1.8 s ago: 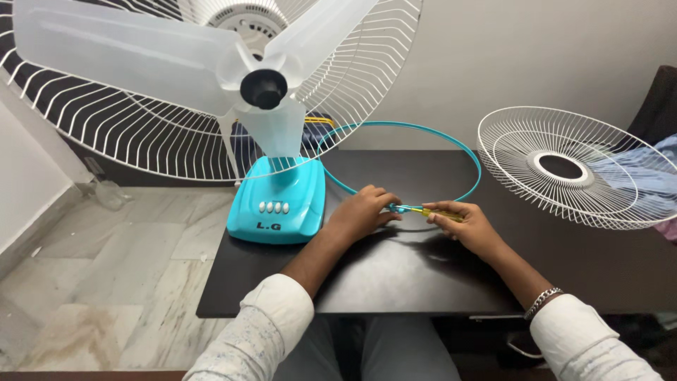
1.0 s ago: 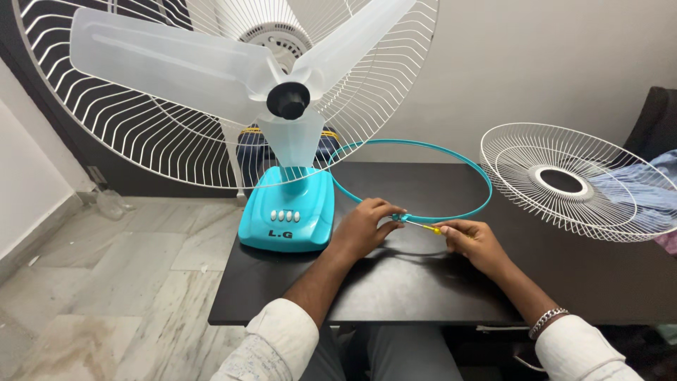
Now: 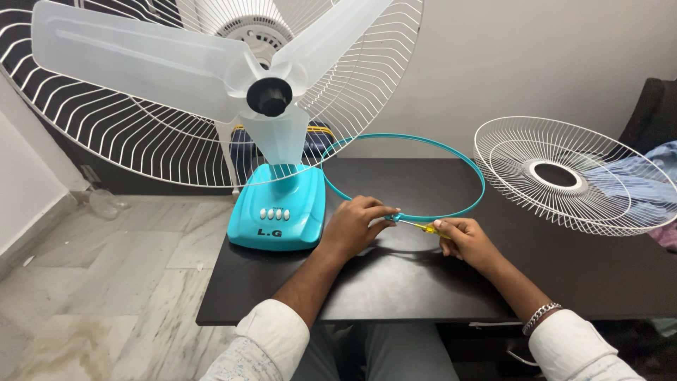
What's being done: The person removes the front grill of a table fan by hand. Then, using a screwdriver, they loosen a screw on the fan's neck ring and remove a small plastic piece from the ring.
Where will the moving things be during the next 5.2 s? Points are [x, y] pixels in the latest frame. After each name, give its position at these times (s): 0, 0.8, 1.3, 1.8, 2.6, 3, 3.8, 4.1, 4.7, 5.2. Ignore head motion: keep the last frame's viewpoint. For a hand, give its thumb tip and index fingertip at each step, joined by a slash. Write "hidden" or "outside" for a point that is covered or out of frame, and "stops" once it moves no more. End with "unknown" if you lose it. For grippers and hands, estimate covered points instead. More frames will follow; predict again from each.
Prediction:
yellow screwdriver: [428, 229] [427, 229] [425, 228] [429, 227] [426, 228] [425, 225] [419, 226] [416, 229] stops
right hand: [438, 221]/[428, 233] [437, 224]/[426, 231] [434, 229]/[425, 224] [428, 231]/[430, 227] [431, 231]/[430, 219] [430, 233]/[430, 217] [430, 225]/[427, 223] [423, 234]/[424, 231] [421, 233]/[418, 234] [423, 231]/[417, 232]

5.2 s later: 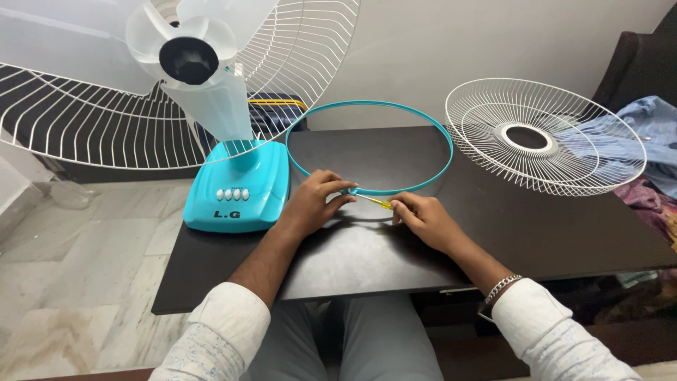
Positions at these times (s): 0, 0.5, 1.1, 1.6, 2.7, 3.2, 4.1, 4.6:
right hand: [394, 205]/[389, 206] [398, 201]/[397, 201] [404, 191]/[398, 198] [397, 208]/[400, 205] [395, 208]/[393, 208] [398, 204]/[392, 198] [398, 201]/[392, 218] [399, 208]/[391, 206]

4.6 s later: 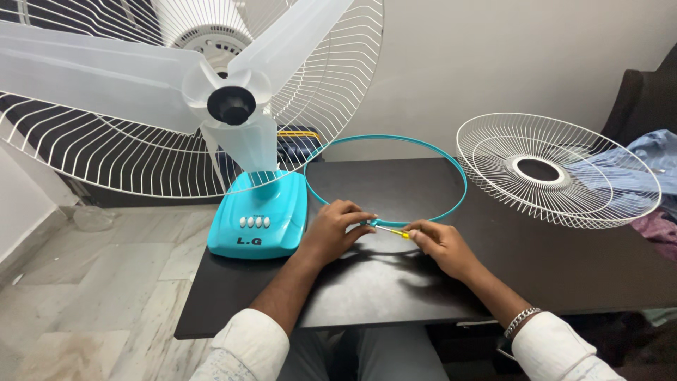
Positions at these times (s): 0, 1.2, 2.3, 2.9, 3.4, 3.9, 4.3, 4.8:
yellow screwdriver: [405, 234] [407, 235] [417, 244] [422, 239] [413, 243] stops
left hand: [373, 231]/[375, 216] [376, 234]/[377, 220] [382, 248]/[381, 234] [384, 247]/[382, 235] [380, 238]/[377, 225] stops
right hand: [413, 235]/[405, 233] [415, 233]/[409, 231] [420, 249]/[419, 238] [427, 244]/[428, 230] [422, 247]/[416, 242] [417, 244]/[420, 240] [424, 239]/[425, 233] [424, 247]/[434, 236]

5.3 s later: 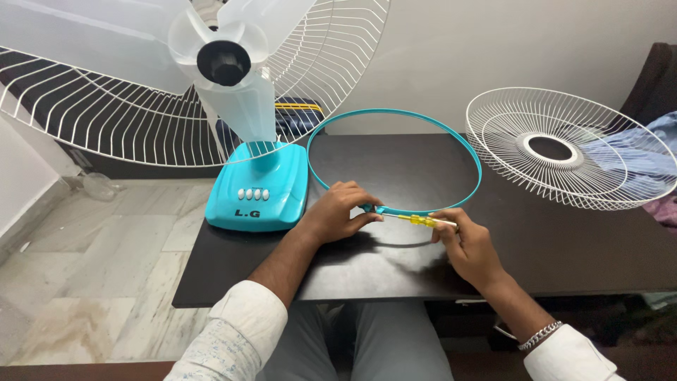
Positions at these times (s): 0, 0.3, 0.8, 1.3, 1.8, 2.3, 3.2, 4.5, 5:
right hand: [437, 224]/[432, 217] [425, 236]/[428, 223] [424, 228]/[420, 224] [422, 230]/[426, 221] [429, 221]/[425, 231] [426, 229]/[423, 222] [422, 236]/[419, 222] [428, 231]/[429, 221] [428, 232]/[425, 229]

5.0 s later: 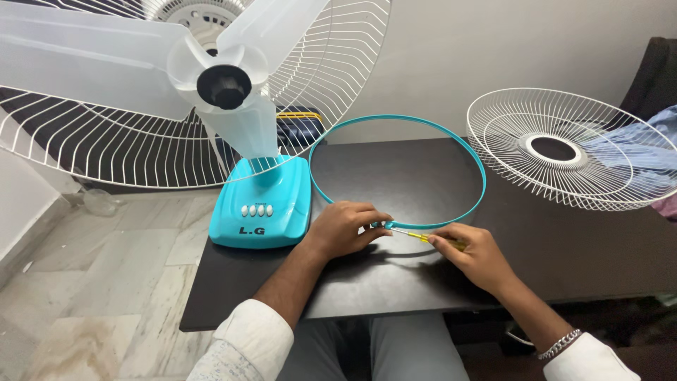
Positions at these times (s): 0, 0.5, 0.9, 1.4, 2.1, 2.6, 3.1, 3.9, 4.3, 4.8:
right hand: [434, 240]/[431, 237] [424, 243]/[426, 236] [436, 234]/[426, 227] [437, 229]/[434, 250] [436, 233]/[431, 248] [431, 243]/[436, 234] [433, 244]/[432, 233] [429, 245]/[433, 236] stops

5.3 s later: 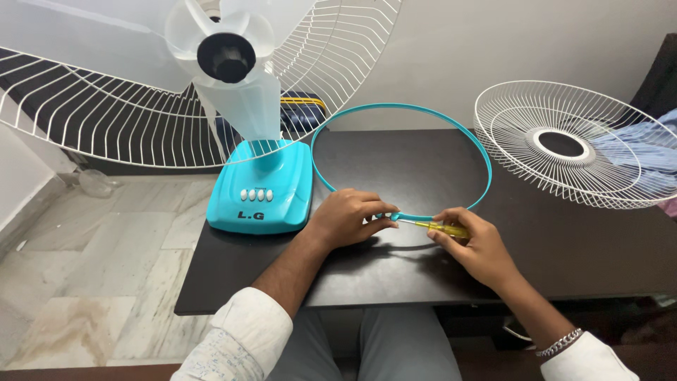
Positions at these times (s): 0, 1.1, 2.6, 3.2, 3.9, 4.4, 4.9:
right hand: [433, 235]/[436, 223] [435, 239]/[428, 224] [435, 237]/[431, 222] [438, 227]/[430, 224] [445, 226]/[434, 225] [436, 232]/[443, 219] [437, 233]/[435, 222]

